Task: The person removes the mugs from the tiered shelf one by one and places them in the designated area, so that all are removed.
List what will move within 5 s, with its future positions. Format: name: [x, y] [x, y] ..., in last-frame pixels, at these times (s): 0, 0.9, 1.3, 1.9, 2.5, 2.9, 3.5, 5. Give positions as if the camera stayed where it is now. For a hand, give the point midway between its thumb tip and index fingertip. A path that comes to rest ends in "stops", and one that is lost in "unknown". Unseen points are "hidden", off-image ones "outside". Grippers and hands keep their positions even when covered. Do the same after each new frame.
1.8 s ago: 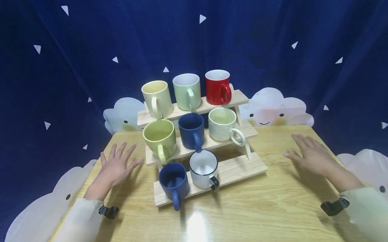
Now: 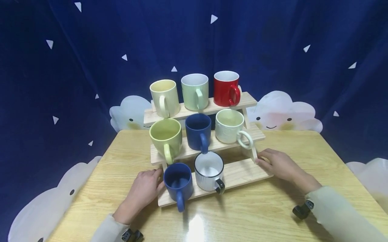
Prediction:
wooden tiered shelf: [208, 144] [204, 143] stops
left hand: [166, 177] [163, 172] [159, 164] [156, 163] [156, 168] [154, 170] [154, 178] [147, 166]
right hand: [257, 159] [252, 163] [248, 164] [248, 163] [248, 164] [249, 164] [253, 161] [257, 155]

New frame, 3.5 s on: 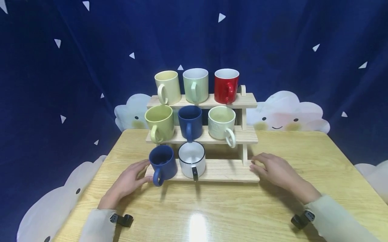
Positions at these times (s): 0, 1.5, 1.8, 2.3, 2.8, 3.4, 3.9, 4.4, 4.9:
left hand: [154, 168] [148, 156] [147, 143] [152, 141] stops
right hand: [252, 162] [255, 156] [259, 150] [262, 138] [248, 112] [234, 94] [234, 92] [234, 91] [237, 92]

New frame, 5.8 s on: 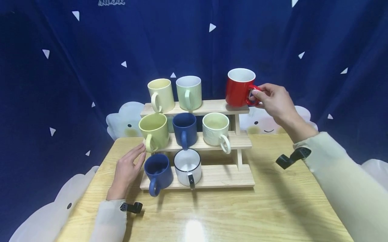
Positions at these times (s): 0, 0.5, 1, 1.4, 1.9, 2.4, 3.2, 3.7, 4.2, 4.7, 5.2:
red mug: [240, 87] [262, 87] [278, 94] [286, 105] [298, 113] [305, 124] [313, 134] [316, 137] stops
right hand: [254, 93] [275, 94] [291, 102] [299, 112] [307, 120] [314, 132] [326, 141] [329, 143] [330, 145] [335, 142] [324, 131]

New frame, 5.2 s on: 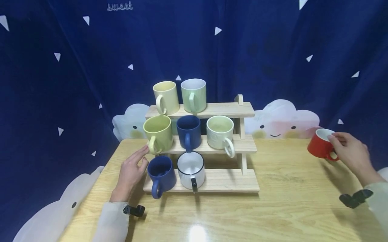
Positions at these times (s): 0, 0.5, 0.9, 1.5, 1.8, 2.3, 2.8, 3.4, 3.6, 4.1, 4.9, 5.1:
right hand: [333, 136] [298, 129] [274, 123] [241, 117] [224, 114] [205, 107] [196, 105] [195, 101] [199, 101] [210, 98] [216, 93] [217, 94]

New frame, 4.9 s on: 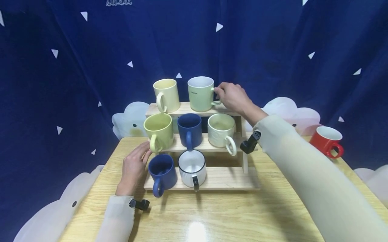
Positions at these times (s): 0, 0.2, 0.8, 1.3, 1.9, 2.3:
mint green ribbed mug with white interior: [201, 93] [202, 94] [204, 95] [209, 95] [221, 94] [234, 89]
right hand: [218, 90] [218, 92] [220, 93] [227, 93] [240, 91] [254, 87]

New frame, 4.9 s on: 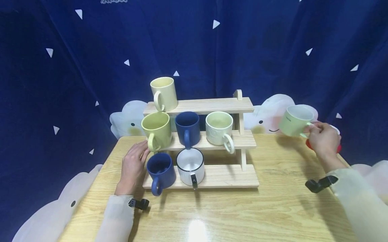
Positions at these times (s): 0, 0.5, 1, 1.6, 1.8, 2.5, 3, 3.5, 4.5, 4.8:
mint green ribbed mug with white interior: [296, 121] [297, 130] [298, 135] [297, 136] [296, 136] [296, 136] stops
right hand: [313, 126] [314, 134] [313, 140] [311, 141] [309, 142] [309, 142] [309, 144] [311, 141] [285, 121] [269, 116]

